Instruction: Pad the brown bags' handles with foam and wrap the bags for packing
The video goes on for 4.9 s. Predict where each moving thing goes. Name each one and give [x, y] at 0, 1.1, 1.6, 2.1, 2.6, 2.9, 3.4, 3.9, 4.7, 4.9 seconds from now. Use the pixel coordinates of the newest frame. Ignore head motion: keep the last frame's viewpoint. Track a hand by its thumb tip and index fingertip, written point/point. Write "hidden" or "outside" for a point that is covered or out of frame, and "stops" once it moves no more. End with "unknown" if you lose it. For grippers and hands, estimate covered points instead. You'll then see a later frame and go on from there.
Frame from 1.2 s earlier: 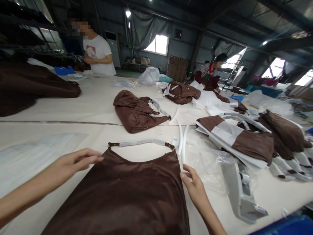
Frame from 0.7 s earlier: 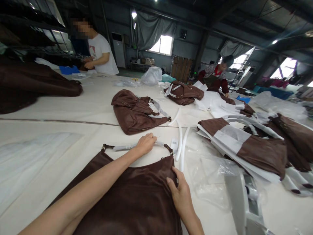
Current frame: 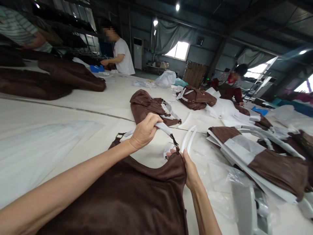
brown leather shoulder bag: [128, 199] [113, 202] [113, 202] [129, 189] [124, 188] [123, 188] [84, 227] outside outside outside
small white wrapping sheet: hidden hidden hidden hidden hidden hidden [227, 180] [220, 205] [180, 184] [173, 176]
left hand: [156, 125]/[163, 122] [96, 173]/[101, 165] [111, 186]/[124, 165] unknown

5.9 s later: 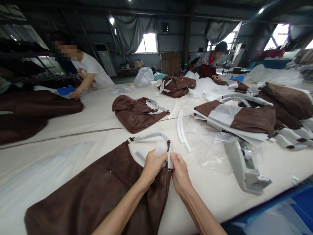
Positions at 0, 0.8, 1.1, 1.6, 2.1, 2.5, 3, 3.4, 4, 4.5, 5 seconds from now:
brown leather shoulder bag: [105, 196] [110, 190] [108, 192] [103, 198] [104, 196] [109, 187] [139, 162] [137, 169] [139, 170] [107, 193] [108, 191]
small white wrapping sheet: [164, 153] [164, 157] [166, 157] [164, 158] [166, 158] [167, 160] [171, 159] [171, 161] [171, 161] [171, 163] [170, 164]
piece of clear tape: hidden hidden hidden hidden hidden hidden hidden hidden [266, 186] [187, 170] [171, 164]
left hand: [171, 152]/[167, 156] [164, 152]/[171, 153] [168, 150]/[171, 153] [166, 149]/[169, 154] [166, 152]/[170, 158] [169, 161]/[168, 164] [175, 159]/[171, 164] [176, 161]/[171, 164] [177, 161]/[172, 164] [173, 163]/[173, 167] [169, 162]/[172, 168]
right hand: [172, 152]/[168, 155] [166, 154]/[165, 160] [165, 156]/[165, 158] [161, 168]/[163, 166] [165, 164]/[164, 167] [167, 171]/[167, 167] [266, 170]/[265, 173] [255, 162]/[259, 171] [266, 187]/[271, 200] [193, 175]/[195, 181] [172, 165]/[179, 171]

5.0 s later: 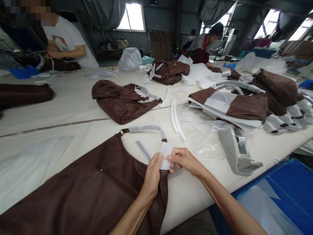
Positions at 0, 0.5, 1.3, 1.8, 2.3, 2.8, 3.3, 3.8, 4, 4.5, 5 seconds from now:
brown leather shoulder bag: [90, 196] [96, 190] [96, 184] [87, 197] [82, 206] [94, 200] [104, 193] [109, 193] [105, 190] [95, 193] [103, 193]
small white wrapping sheet: [166, 156] [162, 156] [161, 155] [166, 155] [176, 158] [176, 158] [177, 155] [176, 157] [175, 156] hidden hidden
left hand: [164, 154]/[168, 160] [163, 155]/[167, 161] [163, 154]/[166, 150] [158, 150]/[164, 147] [137, 154]/[148, 152] [121, 129]/[121, 129] [130, 128]/[129, 125] [121, 126]/[121, 130] [126, 127]/[125, 131] [121, 133]/[119, 133] [131, 152]/[125, 160]
right hand: [168, 158]/[175, 163] [166, 159]/[170, 164] [156, 156]/[155, 158] [163, 160]/[167, 163] [183, 151]/[184, 146] [134, 210]/[132, 188] [177, 158]/[184, 164] [189, 150]/[186, 163] [179, 160]/[183, 165] [152, 147]/[156, 134] [161, 135]/[154, 131]

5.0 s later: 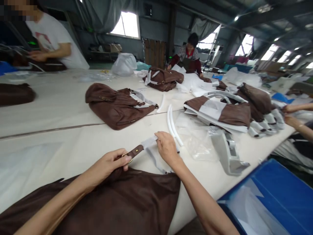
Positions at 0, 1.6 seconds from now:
brown leather shoulder bag: [108, 202] outside
left hand: [134, 159]/[126, 168] [135, 169]/[133, 165]
right hand: [161, 141]/[154, 137] [203, 164]/[202, 160]

